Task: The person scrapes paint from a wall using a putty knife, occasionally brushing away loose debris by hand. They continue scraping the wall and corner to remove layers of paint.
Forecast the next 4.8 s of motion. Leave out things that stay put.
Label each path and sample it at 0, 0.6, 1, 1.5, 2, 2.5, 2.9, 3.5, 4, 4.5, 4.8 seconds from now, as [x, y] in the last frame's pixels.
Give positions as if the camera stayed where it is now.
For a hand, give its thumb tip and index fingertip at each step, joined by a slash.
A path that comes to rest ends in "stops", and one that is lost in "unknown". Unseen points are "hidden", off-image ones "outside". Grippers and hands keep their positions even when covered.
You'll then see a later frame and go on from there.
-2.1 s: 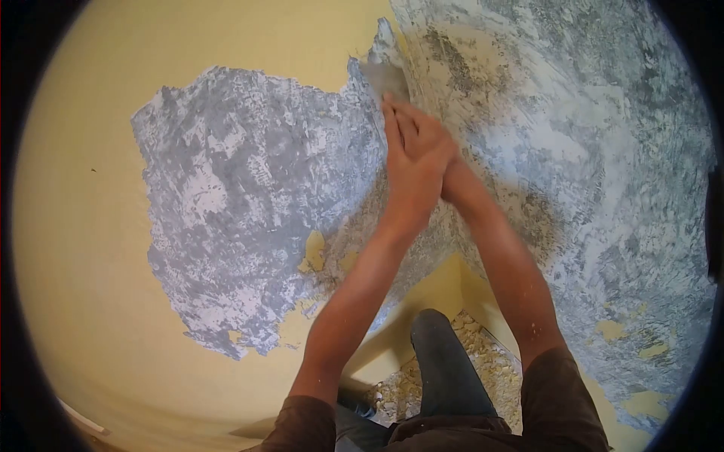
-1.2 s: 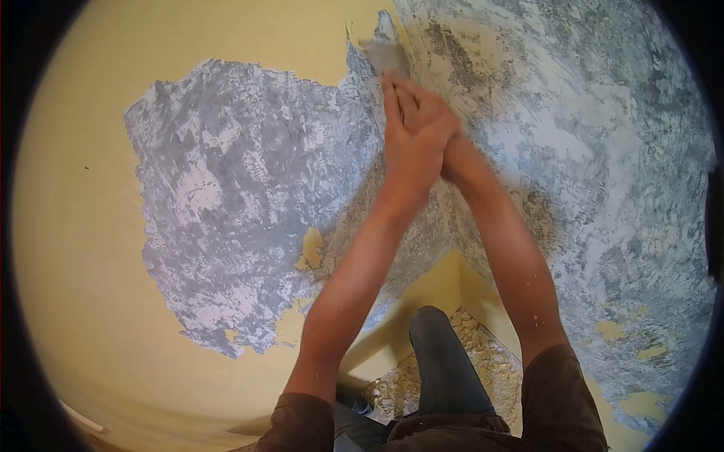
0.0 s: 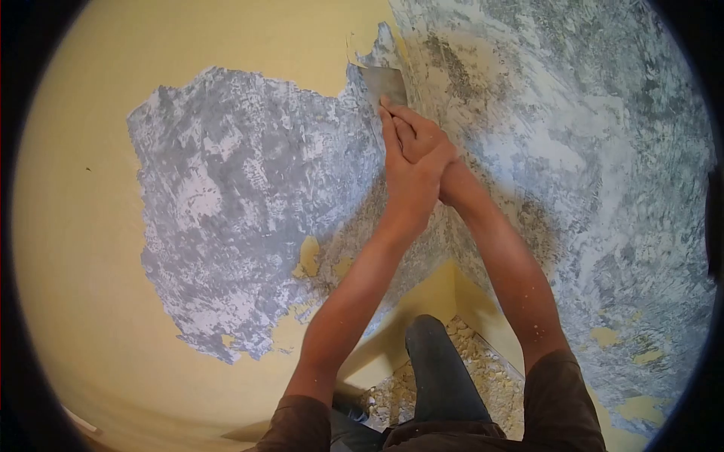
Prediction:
metal putty knife with blue-grey handle: [393, 104] [379, 60] [382, 82] [389, 87] [393, 90] [389, 82] [393, 89] [389, 83] [379, 64] [396, 80] [396, 66]
left hand: [448, 136]/[385, 105] [424, 95]/[366, 65] [430, 126]/[372, 90] [452, 125]/[385, 96] [460, 126]/[390, 97] [445, 108]/[399, 78] [435, 119]/[384, 82] [443, 114]/[418, 94] [417, 98]/[391, 78] [450, 116]/[425, 99] [443, 84]/[420, 73]
right hand: [392, 112]/[384, 97] [372, 79]/[365, 67] [379, 107]/[375, 88] [380, 111]/[373, 101] [391, 104]/[384, 96] [391, 93]/[381, 78] [378, 104]/[379, 89] [379, 101]/[378, 91] [373, 91]/[371, 75] [386, 93]/[373, 90] [376, 83]/[367, 96]

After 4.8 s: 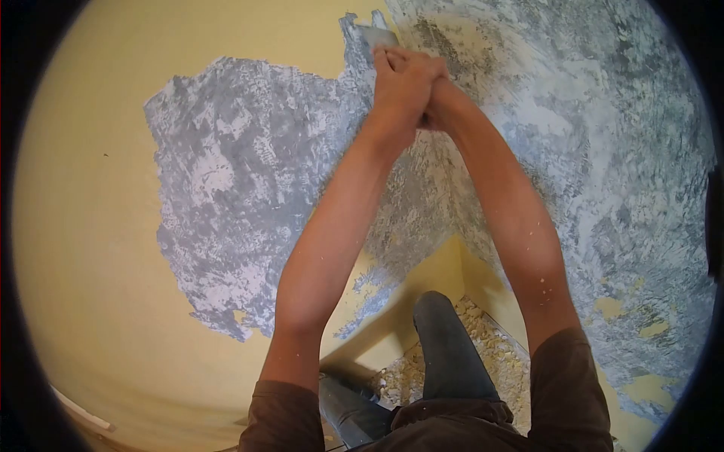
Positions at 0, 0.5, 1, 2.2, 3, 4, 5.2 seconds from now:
metal putty knife with blue-grey handle: [387, 47] hidden hidden [416, 144] [406, 78] [397, 53] [404, 66]
left hand: [429, 60]/[410, 52] [414, 43]/[403, 43] [336, 109]/[311, 85] [185, 62]/[184, 40] [187, 59]/[182, 36] stops
right hand: [370, 63]/[363, 76] [362, 32]/[360, 45] [352, 74]/[352, 69] [411, 153]/[417, 136] [414, 95]/[411, 74] [402, 69]/[403, 56] [405, 82]/[404, 66]

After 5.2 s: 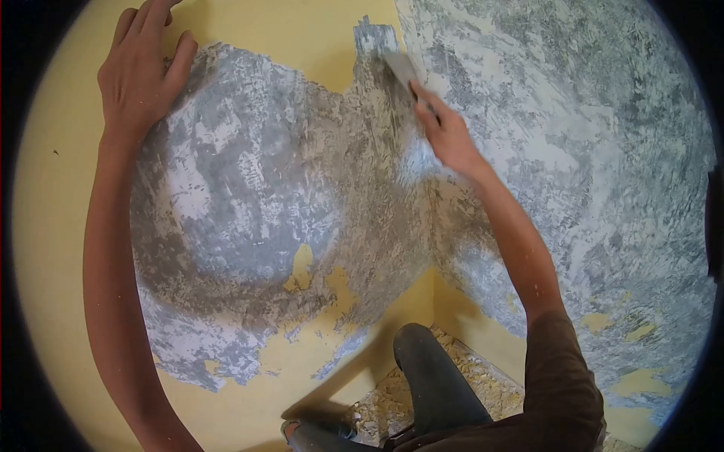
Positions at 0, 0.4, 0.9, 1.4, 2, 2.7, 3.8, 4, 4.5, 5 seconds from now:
metal putty knife with blue-grey handle: [414, 89] [424, 143] [415, 118] [422, 114] [413, 97] [413, 114] [426, 341] [416, 318] [402, 143] [404, 134]
left hand: [180, 31]/outside [180, 36]/outside [180, 36]/outside [180, 34]/outside [182, 32]/outside [181, 31]/outside [430, 359]/[427, 354] [428, 327]/[427, 328] [416, 163]/[410, 170] [418, 153]/[411, 162]
right hand: [416, 107]/[413, 89] [427, 168]/[425, 154] [427, 114]/[414, 128] [429, 106]/[425, 129] [420, 93]/[415, 118] [418, 104]/[412, 130] [429, 351]/[425, 348] [438, 334]/[427, 334] [422, 355]/[421, 355] [422, 357]/[422, 357]

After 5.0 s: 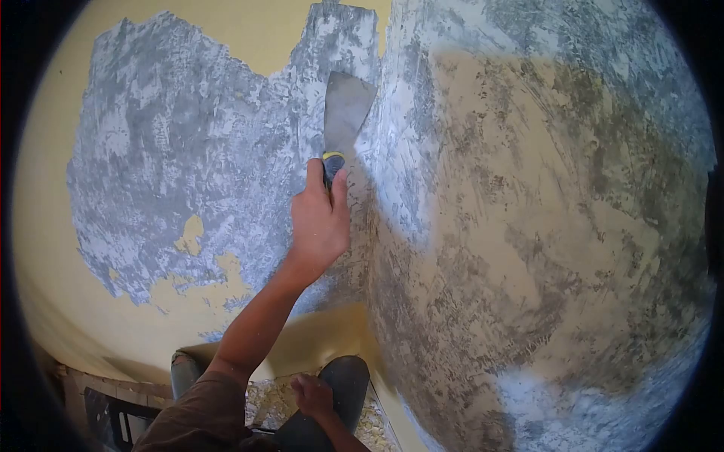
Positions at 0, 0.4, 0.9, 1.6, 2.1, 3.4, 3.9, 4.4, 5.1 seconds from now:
metal putty knife with blue-grey handle: [336, 146] [338, 148] [337, 152] [339, 148] [341, 157] [339, 153] [342, 141] [304, 300] [289, 149]
left hand: [341, 175]/[332, 181] [345, 177]/[333, 182] [342, 175]/[334, 181] [343, 175]/[331, 185] [345, 183]/[334, 189] [346, 177]/[335, 185] [350, 167]/[340, 174] [283, 328]/[294, 315] [224, 375]/[211, 350]
right hand: [294, 381]/[297, 381] [292, 381]/[297, 381] [294, 384]/[297, 382] [292, 384]/[295, 381] [296, 387]/[294, 382] [299, 385]/[295, 377] [297, 385]/[297, 376] [307, 328]/[328, 298] [278, 179]/[289, 133]

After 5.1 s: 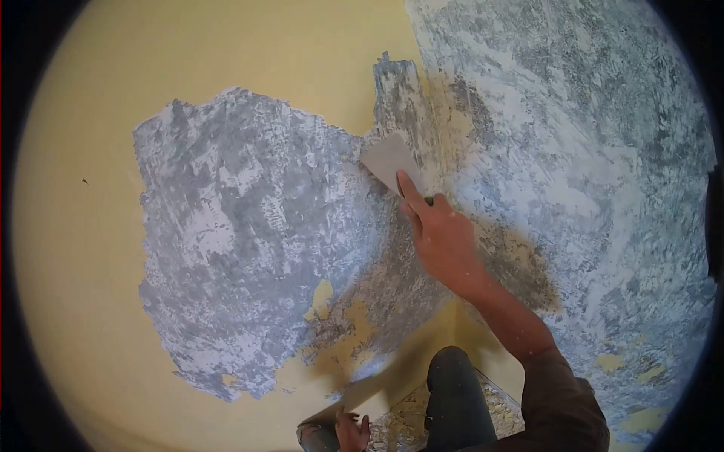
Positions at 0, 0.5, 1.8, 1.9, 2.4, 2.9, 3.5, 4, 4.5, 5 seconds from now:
metal putty knife with blue-grey handle: [408, 188] [369, 95] [390, 180] [389, 173] [404, 175] [382, 99] [386, 188] [387, 184] [432, 146] [416, 176]
left hand: [366, 419]/[342, 405] [353, 419]/[327, 414] stops
right hand: [408, 214]/[404, 176] [370, 118]/[370, 83] [373, 188]/[380, 164] [372, 173]/[381, 150] [388, 181]/[398, 158] [362, 100]/[375, 78] [369, 190]/[379, 148] [366, 186]/[371, 140] [417, 144]/[422, 135] [400, 149]/[418, 176]

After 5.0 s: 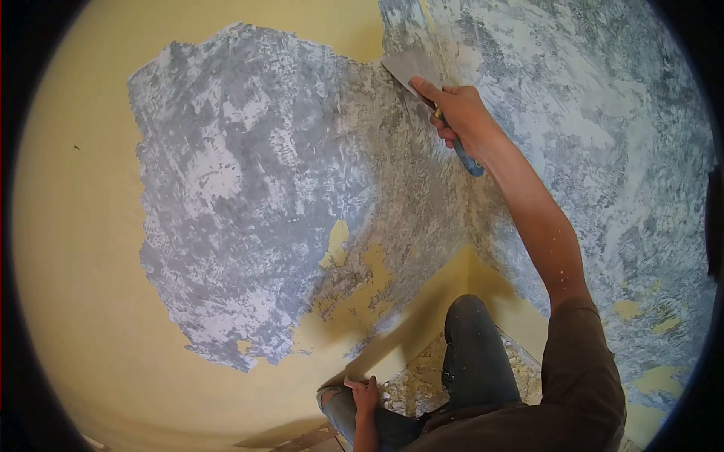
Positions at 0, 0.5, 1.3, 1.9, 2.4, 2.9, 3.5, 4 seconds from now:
metal putty knife with blue-grey handle: [431, 104] [425, 104] [425, 104] [419, 78] [414, 48] [401, 63] [440, 307] [430, 393]
right hand: [413, 77]/[432, 105] [407, 80]/[425, 110] [402, 78]/[435, 114] [393, 49]/[419, 82] [388, 17]/[406, 44] outside/[376, 23] [428, 303]/[439, 314] [413, 381]/[416, 382]

